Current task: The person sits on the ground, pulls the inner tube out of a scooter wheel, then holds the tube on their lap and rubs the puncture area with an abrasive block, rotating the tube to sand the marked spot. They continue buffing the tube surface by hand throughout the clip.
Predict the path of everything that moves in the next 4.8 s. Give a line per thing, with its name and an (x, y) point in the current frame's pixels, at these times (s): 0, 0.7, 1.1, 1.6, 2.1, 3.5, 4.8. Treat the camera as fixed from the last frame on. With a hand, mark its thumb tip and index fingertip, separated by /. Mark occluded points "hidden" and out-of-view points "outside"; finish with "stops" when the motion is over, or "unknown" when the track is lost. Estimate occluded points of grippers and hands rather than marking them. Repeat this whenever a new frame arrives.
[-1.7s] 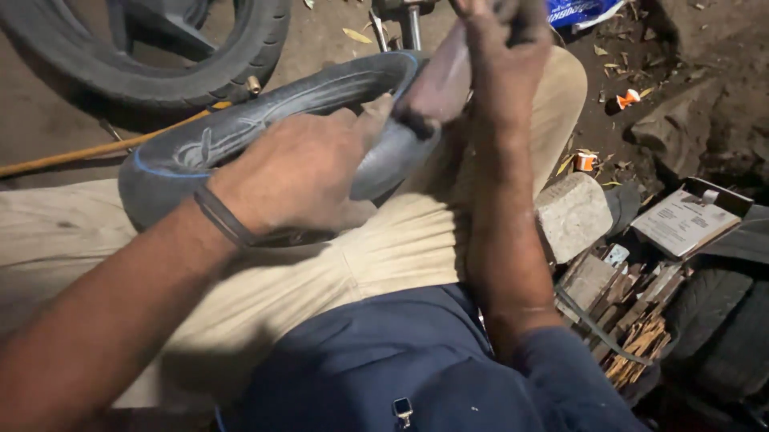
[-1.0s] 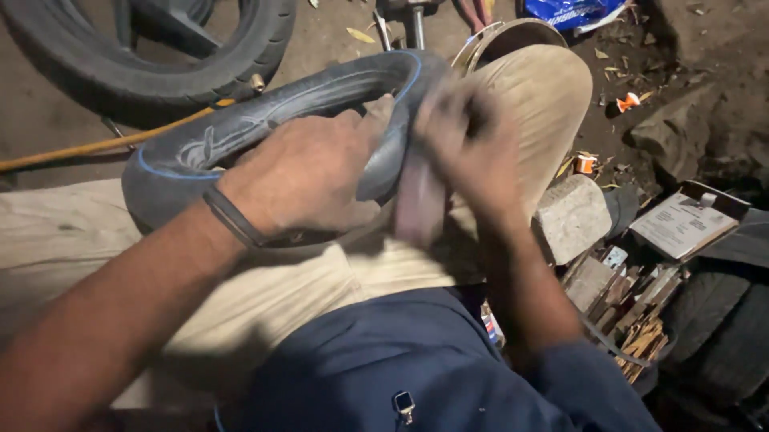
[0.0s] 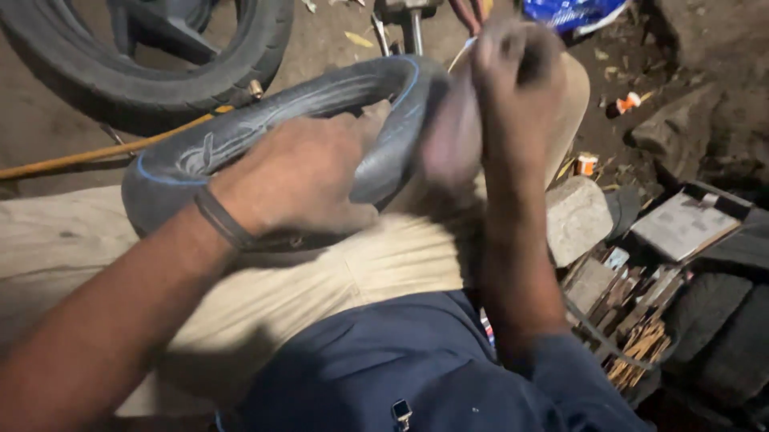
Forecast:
reddish abrasive sanding block: (459, 120) (444, 97) (446, 93) (460, 101) (432, 203) (432, 117) (440, 71)
left hand: (363, 212)/(375, 106) (365, 201)/(377, 90) (370, 208)/(380, 101) (368, 211)/(378, 109) (362, 211)/(376, 103) stops
right hand: (470, 65)/(487, 70) (454, 50)/(475, 64) (454, 55)/(474, 60) (475, 41)/(484, 53) (436, 111)/(459, 103) (436, 79)/(459, 80) (459, 42)/(479, 49)

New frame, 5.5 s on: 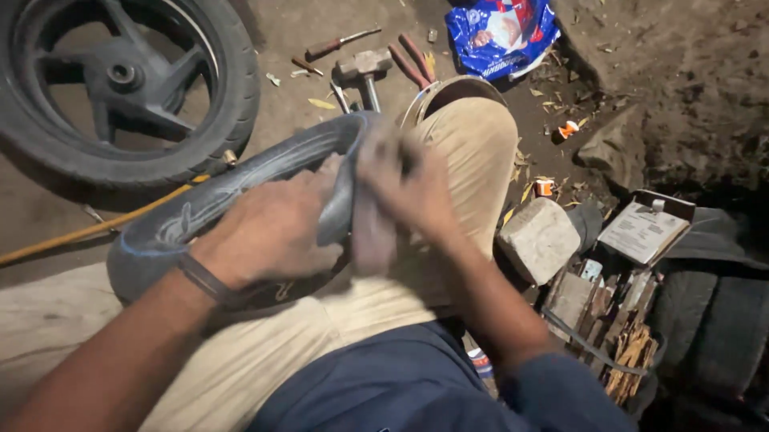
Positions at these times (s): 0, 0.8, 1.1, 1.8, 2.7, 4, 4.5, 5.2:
reddish abrasive sanding block: (374, 206) (372, 216) (384, 273) (407, 163) (394, 256) (380, 263) (388, 186) (397, 259)
left hand: (329, 252)/(330, 158) (330, 258)/(335, 175) (328, 258)/(330, 181) (333, 258)/(335, 165) (326, 256)/(334, 160) (328, 256)/(335, 155) (331, 254)/(333, 168) (327, 255)/(320, 186)
right hand: (367, 176)/(382, 166) (363, 180)/(381, 171) (363, 202)/(386, 188) (402, 131)/(417, 125) (378, 185)/(402, 158) (369, 193)/(384, 179) (386, 143)/(407, 142) (382, 188)/(401, 176)

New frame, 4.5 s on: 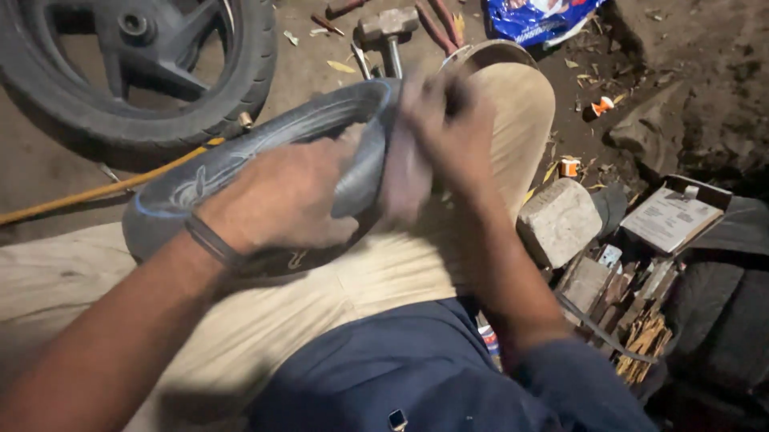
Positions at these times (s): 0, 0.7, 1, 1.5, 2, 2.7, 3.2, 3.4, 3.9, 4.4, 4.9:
black rubber inner tube with blue stripe: (270, 170) (274, 167) (276, 172) (274, 169) (270, 167) (271, 175) (272, 171) (267, 164) (272, 169) (270, 169) (297, 149)
reddish abrasive sanding block: (408, 156) (414, 233) (437, 149) (426, 228) (397, 218) (421, 209) (396, 234) (418, 107) (433, 164) (399, 221) (421, 127)
left hand: (347, 225)/(353, 134) (343, 226)/(338, 153) (345, 225)/(346, 143) (353, 224)/(353, 161) (348, 223)/(346, 150) (342, 223)/(342, 147) (344, 219)/(346, 127) (344, 214)/(340, 124) (341, 223)/(342, 147) (330, 218)/(342, 131) (362, 202)/(346, 86)
right hand: (410, 109)/(432, 109) (402, 158)/(423, 146) (437, 107)/(457, 97) (417, 143)/(435, 134) (390, 144)/(413, 138) (408, 136)/(427, 128) (390, 166)/(411, 156) (424, 76)/(441, 75) (435, 104)/(451, 99) (403, 146)/(422, 134) (431, 71)/(424, 57)

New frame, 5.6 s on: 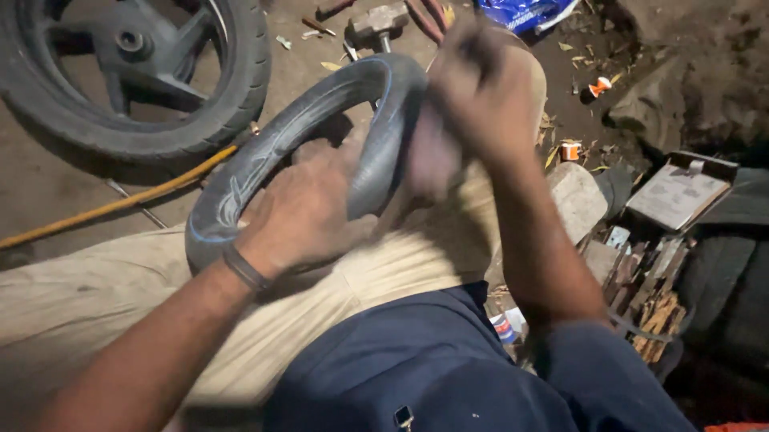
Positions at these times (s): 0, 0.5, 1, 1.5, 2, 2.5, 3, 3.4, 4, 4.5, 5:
black rubber inner tube with blue stripe: (305, 161) (303, 159) (296, 163) (302, 163) (301, 160) (302, 156) (289, 157) (289, 141) (308, 125) (311, 126) (319, 128)
reddish abrasive sanding block: (437, 132) (400, 244) (410, 150) (437, 87) (436, 158) (397, 247) (409, 142) (398, 124) (420, 109) (383, 209) (373, 133)
left hand: (364, 223)/(357, 123) (358, 219)/(356, 124) (366, 222)/(354, 144) (366, 225)/(353, 128) (363, 226)/(353, 129) (357, 223)/(352, 128) (352, 217)/(341, 115) (338, 201)/(318, 97) (331, 203)/(310, 94) (333, 206)/(321, 105) (333, 205)/(327, 98)
right hand: (436, 80)/(443, 60) (396, 153)/(399, 125) (402, 109)/(414, 86) (440, 47)/(448, 37) (423, 95)/(436, 83) (399, 140)/(413, 118) (403, 95)/(416, 80) (394, 79)/(412, 59) (425, 45)/(448, 40) (382, 134)/(400, 113) (374, 78)/(395, 62)

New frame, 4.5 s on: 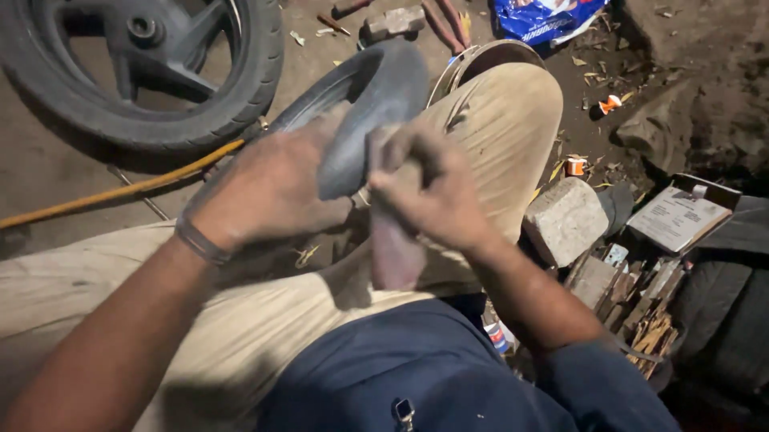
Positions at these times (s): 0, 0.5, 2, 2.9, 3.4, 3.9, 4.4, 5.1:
black rubber inner tube with blue stripe: (327, 130) (335, 133) (315, 60) (316, 110) (315, 119) stops
reddish abrasive sanding block: (392, 216) (386, 138) (377, 109) (426, 85) (375, 182) (414, 68) (387, 180) (385, 185)
left hand: (344, 211)/(339, 109) (344, 210)/(345, 103) (303, 133)/(268, 40) (347, 177)/(320, 81) (342, 184)/(331, 87) (354, 175)/(331, 93) (341, 175)/(331, 86) (337, 175)/(333, 86)
right hand: (397, 142)/(417, 122) (391, 83)/(413, 69) (387, 71)/(377, 53) (416, 25)/(436, 4) (376, 103)/(389, 71) (411, 31)/(419, 22) (385, 92)/(398, 65) (377, 96)/(390, 72)

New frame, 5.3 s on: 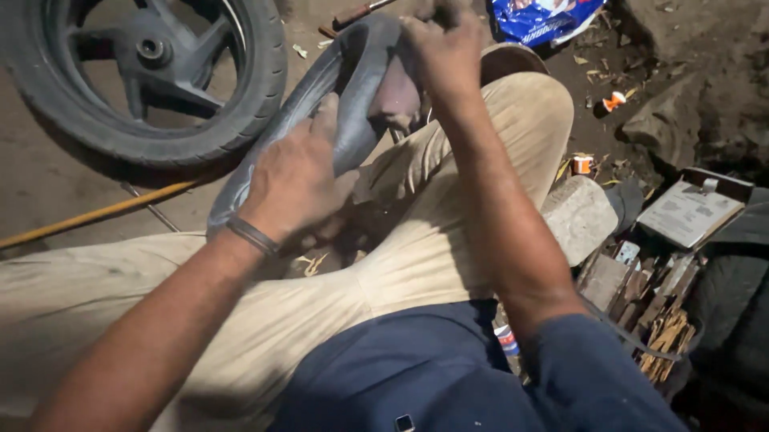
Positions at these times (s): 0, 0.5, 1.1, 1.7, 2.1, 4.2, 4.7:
black rubber inner tube with blue stripe: (315, 126) (322, 112) (336, 100) (342, 97) (340, 98) (132, 128) (81, 129)
reddish abrasive sanding block: (402, 82) (381, 195) (402, 131) (410, 72) (408, 120) hidden hidden
left hand: (350, 180)/(323, 99) (344, 176)/(327, 93) (346, 176)/(324, 90) (342, 171)/(320, 92) (340, 175)/(318, 87) (123, 98)/(61, 102) (51, 183)/outside
right hand: (399, 45)/(412, 38) (371, 111)/(379, 85) (393, 75)/(401, 54) (412, 19)/(427, 10) (403, 55)/(417, 34) (653, 11)/(666, 9) (338, 54)/(331, 35)

